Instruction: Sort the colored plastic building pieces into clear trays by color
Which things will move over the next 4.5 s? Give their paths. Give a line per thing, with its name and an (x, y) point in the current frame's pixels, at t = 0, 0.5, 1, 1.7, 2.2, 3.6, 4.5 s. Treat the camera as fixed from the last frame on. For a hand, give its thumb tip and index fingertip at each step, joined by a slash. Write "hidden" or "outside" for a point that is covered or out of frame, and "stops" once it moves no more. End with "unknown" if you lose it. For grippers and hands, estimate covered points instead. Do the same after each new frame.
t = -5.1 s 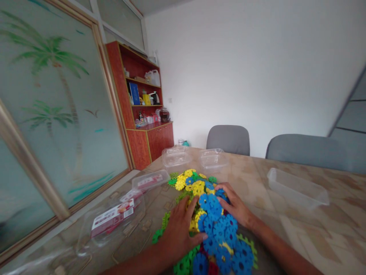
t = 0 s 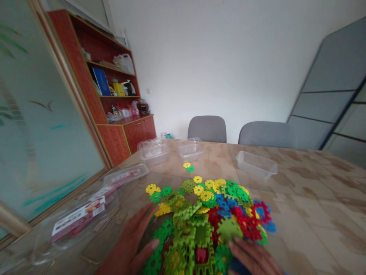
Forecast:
pile of colored plastic building pieces: (206, 227) (208, 223) (215, 216) (215, 219) (215, 223) (212, 233) (203, 228)
left hand: (154, 241)/(157, 211) (191, 248)/(193, 207) outside/(192, 234) (194, 173)/(194, 171) (209, 181)/(212, 180) (196, 227)/(202, 201) (161, 188)/(166, 183)

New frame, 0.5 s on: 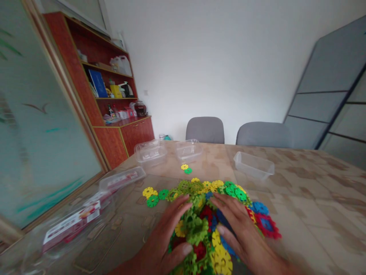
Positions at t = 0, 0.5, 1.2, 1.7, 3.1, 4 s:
pile of colored plastic building pieces: (206, 225) (213, 218) (214, 221) (214, 225) (211, 236) (202, 230)
left hand: (188, 252)/(190, 210) outside/(190, 237) (192, 175)/(192, 172) (206, 183)/(210, 181) (194, 230)/(199, 204) (158, 190)/(163, 185)
right hand: (218, 236)/(211, 207) (206, 269)/(193, 251) (249, 187)/(244, 182) (232, 193)/(225, 185) outside/(244, 249) (203, 180)/(199, 178)

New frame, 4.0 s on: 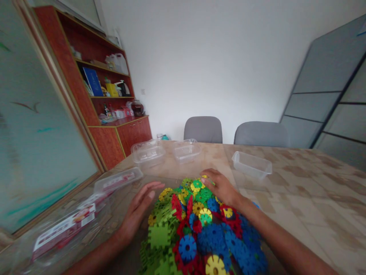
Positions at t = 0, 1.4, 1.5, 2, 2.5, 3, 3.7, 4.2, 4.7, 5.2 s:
pile of colored plastic building pieces: (200, 231) (202, 228) (202, 230) (203, 228) (201, 220) stops
clear plastic tray: (188, 153) (188, 153) (188, 153) (188, 153) (188, 153) (190, 154) (193, 156) (192, 155) (202, 157) (213, 170)
clear plastic tray: (187, 148) (187, 148) (187, 148) (187, 148) (187, 148) (189, 149) (191, 149) (190, 148) (197, 152) (189, 156)
left hand: (155, 192)/(161, 186) (189, 190)/(193, 183) (189, 191)/(194, 186) (198, 198)/(205, 194) (184, 163)/(187, 161) unknown
right hand: (202, 181)/(198, 179) (198, 195)/(193, 187) (206, 197)/(198, 191) (231, 202)/(223, 195) (263, 169)/(257, 162) (264, 173)/(259, 174) (262, 176)/(259, 174) (236, 174)/(229, 171) (217, 164)/(211, 164) (231, 185)/(225, 181)

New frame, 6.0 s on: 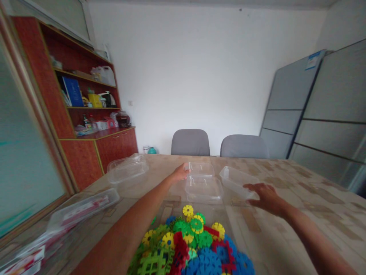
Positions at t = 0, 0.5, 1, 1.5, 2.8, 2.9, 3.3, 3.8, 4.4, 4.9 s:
clear plastic tray: (199, 170) (201, 169) (207, 169) stops
clear plastic tray: (127, 166) (127, 166) (127, 166) (127, 166) (128, 166) (128, 165) (161, 173) (177, 188) stops
clear plastic tray: (129, 172) (129, 172) (129, 172) (129, 172) (129, 172) (129, 172) (129, 172) (129, 172) (130, 174) (144, 165)
left hand: (191, 169)/(189, 167) (194, 171)/(193, 169) (200, 170)/(198, 167) (200, 167)/(198, 165) (114, 171)/(110, 170) (113, 169)/(110, 168) (143, 172)/(142, 171) (164, 185)/(163, 183) (115, 173)/(112, 170) (135, 167)/(133, 165)
right hand: (249, 196)/(243, 187) (231, 193)/(227, 190) (231, 189)/(227, 185) (224, 195)/(221, 184) (192, 190)/(185, 186) (189, 190)/(181, 185) (196, 183)/(188, 175) (196, 195)/(187, 193) (194, 193)/(188, 193) (201, 184)/(194, 184)

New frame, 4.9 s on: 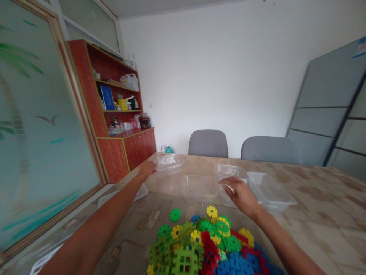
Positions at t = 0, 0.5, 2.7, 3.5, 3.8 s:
pile of colored plastic building pieces: (206, 246) (206, 246) (207, 257) (210, 258) (210, 258)
clear plastic tray: (168, 163) hidden (201, 172) stops
right hand: (225, 186)/(217, 186) (242, 175)/(233, 175) outside/(240, 255) (274, 206)/(265, 201) (273, 205)/(265, 199)

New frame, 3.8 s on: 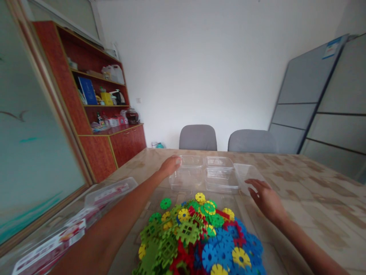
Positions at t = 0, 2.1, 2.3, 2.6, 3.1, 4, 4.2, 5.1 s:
pile of colored plastic building pieces: (198, 237) (195, 260) (194, 258) (198, 255) (194, 259) (197, 260) (195, 262) (202, 255)
left hand: (181, 161)/(182, 158) (176, 272)/(191, 222) (164, 273)/(182, 220) outside/(165, 241) (151, 266)/(165, 234) outside/(188, 236) (173, 269)/(188, 234) outside
right hand: (251, 187)/(245, 183) (201, 264)/(192, 255) (208, 263)/(197, 258) unknown

